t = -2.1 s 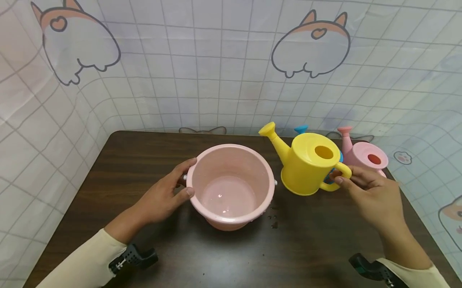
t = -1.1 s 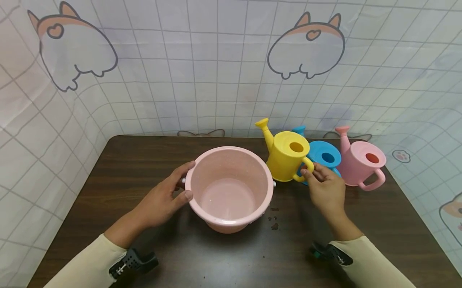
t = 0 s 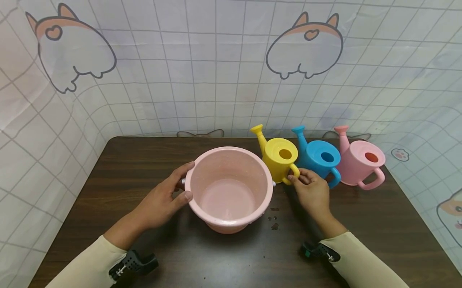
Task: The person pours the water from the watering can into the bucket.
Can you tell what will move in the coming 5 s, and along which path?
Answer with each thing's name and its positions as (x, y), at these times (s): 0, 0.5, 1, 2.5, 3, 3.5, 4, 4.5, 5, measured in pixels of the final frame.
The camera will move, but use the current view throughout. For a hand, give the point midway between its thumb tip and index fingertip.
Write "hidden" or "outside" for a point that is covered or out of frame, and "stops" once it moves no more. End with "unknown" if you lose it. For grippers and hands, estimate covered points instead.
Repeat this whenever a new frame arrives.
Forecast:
blue watering can: (319, 162) (319, 162) (319, 162) (318, 162) (319, 164) (325, 159) (336, 154) (337, 157) (330, 164)
right hand: (289, 171) (286, 175) (321, 169) (326, 176) (331, 174) (341, 170) (354, 163) (358, 166) (356, 171)

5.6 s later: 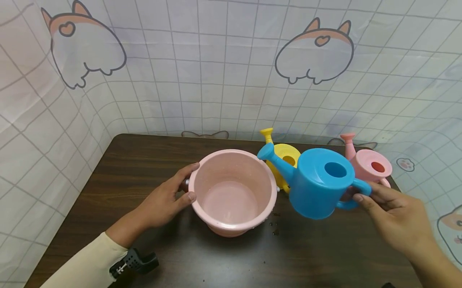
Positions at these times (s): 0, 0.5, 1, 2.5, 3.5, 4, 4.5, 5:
blue watering can: (320, 182) (314, 188) stops
right hand: (349, 189) (344, 191) (343, 189) (343, 176) stops

